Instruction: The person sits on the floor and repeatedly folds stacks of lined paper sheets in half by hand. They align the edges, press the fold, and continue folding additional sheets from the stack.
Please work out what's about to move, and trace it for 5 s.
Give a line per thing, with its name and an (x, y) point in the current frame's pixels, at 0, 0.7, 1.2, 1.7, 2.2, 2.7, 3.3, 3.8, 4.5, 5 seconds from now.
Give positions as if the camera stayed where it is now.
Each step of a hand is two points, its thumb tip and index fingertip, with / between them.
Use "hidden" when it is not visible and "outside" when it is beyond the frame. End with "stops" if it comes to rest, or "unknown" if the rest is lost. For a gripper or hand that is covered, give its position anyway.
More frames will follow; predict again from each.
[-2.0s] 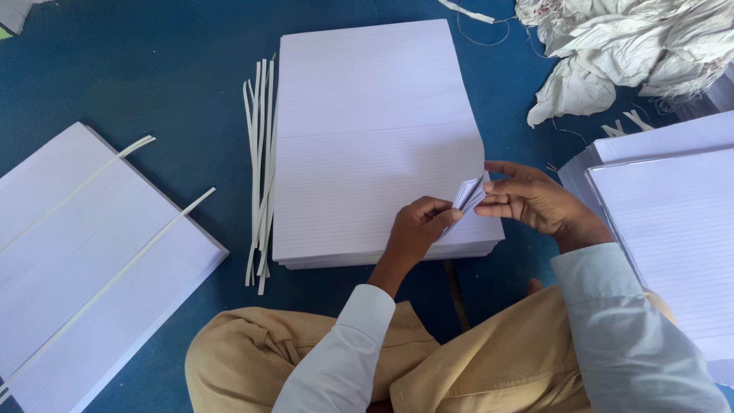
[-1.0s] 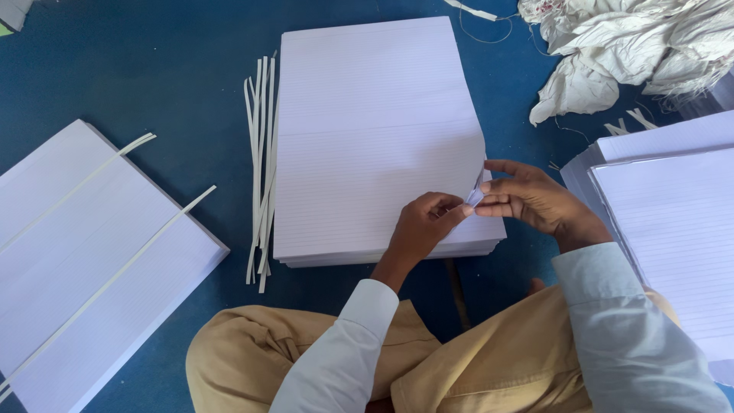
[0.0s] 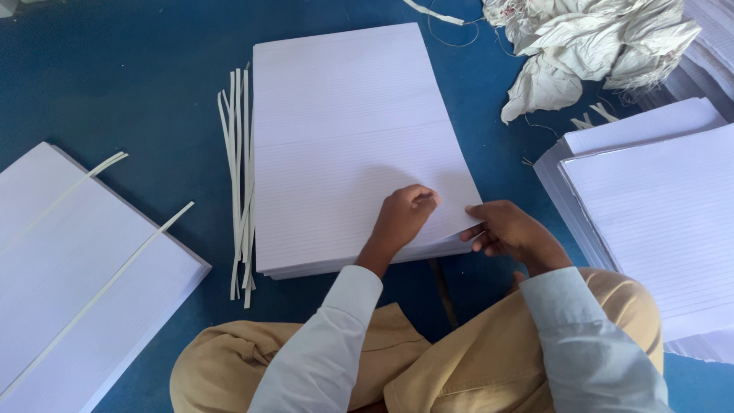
bunch of lined paper sheets: (356, 141) (354, 144) (356, 148) (356, 144) (357, 144) (362, 137) (349, 130) (344, 126) stops
left hand: (438, 196)/(435, 197) (440, 169)/(441, 168) (435, 174)/(438, 166) (430, 170)/(435, 164) (429, 151)/(430, 155) (387, 130)/(406, 135) (355, 114)/(382, 120) (337, 107)/(371, 112) (348, 105)/(371, 105) (341, 104)/(368, 109)
right hand: (470, 208)/(465, 224) (475, 217)/(479, 242) (476, 218)/(481, 240) (478, 224)/(479, 244) (453, 200)/(469, 222) (427, 241)/(443, 246) (442, 245)/(457, 251) (443, 249)/(452, 254) (441, 245)/(451, 248) (443, 246)/(455, 249)

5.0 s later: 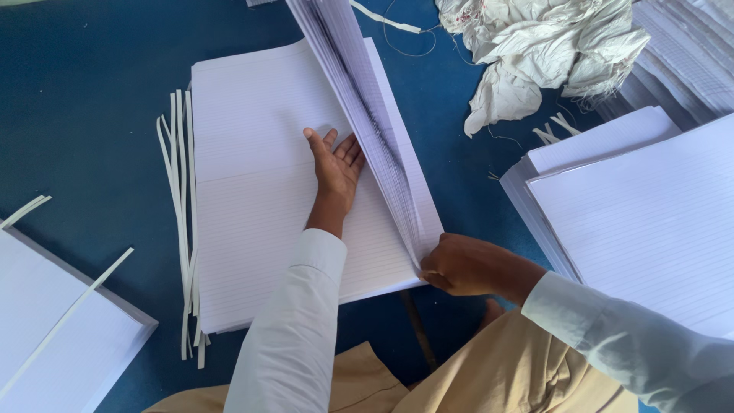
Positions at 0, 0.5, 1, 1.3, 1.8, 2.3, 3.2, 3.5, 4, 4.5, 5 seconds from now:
left hand: (305, 132)/(333, 132) (321, 127)/(330, 134) (367, 138)/(336, 130) (371, 143)/(338, 132) (371, 145)/(339, 132) (364, 152)/(323, 125) (377, 147)/(366, 130) (375, 147)/(365, 131) (366, 154)/(336, 121) (382, 145)/(368, 133) (378, 148)/(371, 134)

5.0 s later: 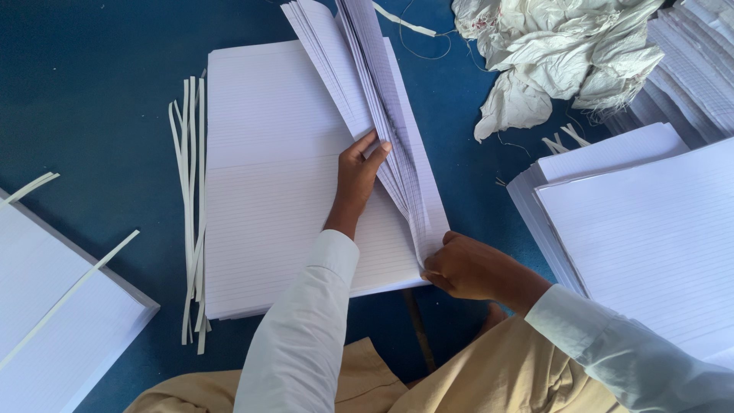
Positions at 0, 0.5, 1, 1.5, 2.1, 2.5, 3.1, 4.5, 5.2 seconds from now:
left hand: (390, 145)/(383, 130) (378, 139)/(380, 124) (395, 146)/(384, 127) (391, 147)/(387, 129) (376, 158)/(359, 117) (397, 146)/(387, 137) (396, 149)/(395, 141) (388, 147)/(384, 158) (402, 143)/(386, 133)

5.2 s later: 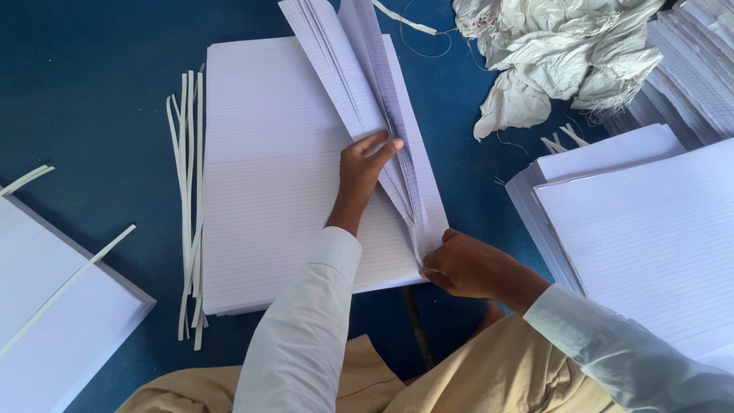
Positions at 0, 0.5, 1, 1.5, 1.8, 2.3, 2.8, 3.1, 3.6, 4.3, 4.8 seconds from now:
left hand: (402, 142)/(386, 132) (394, 146)/(392, 133) (387, 148)/(391, 137) (382, 150)/(389, 134) (403, 141)/(390, 131) (403, 143)/(390, 131) (399, 143)/(391, 132) stops

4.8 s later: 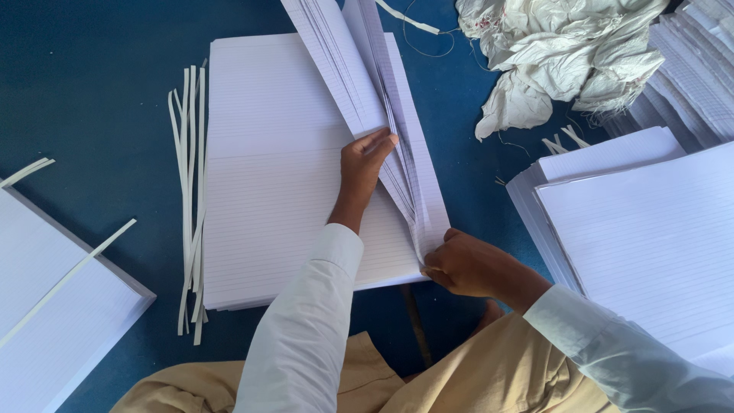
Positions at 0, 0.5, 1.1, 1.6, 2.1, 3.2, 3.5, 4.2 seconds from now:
left hand: (396, 138)/(389, 129) (391, 145)/(392, 136) (385, 143)/(384, 122) (398, 135)/(378, 123) (395, 138)/(378, 123) (378, 148)/(382, 127) (378, 141)/(378, 123) (401, 140)/(381, 125)

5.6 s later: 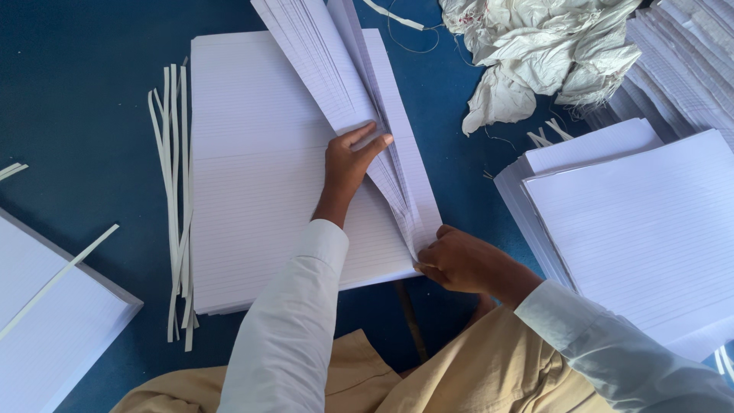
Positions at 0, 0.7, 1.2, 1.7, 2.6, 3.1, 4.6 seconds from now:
left hand: (390, 140)/(374, 126) (387, 142)/(377, 125) (378, 149)/(381, 130) (392, 143)/(378, 128) (378, 152)/(380, 129) (393, 142)/(379, 126) (386, 145)/(385, 139)

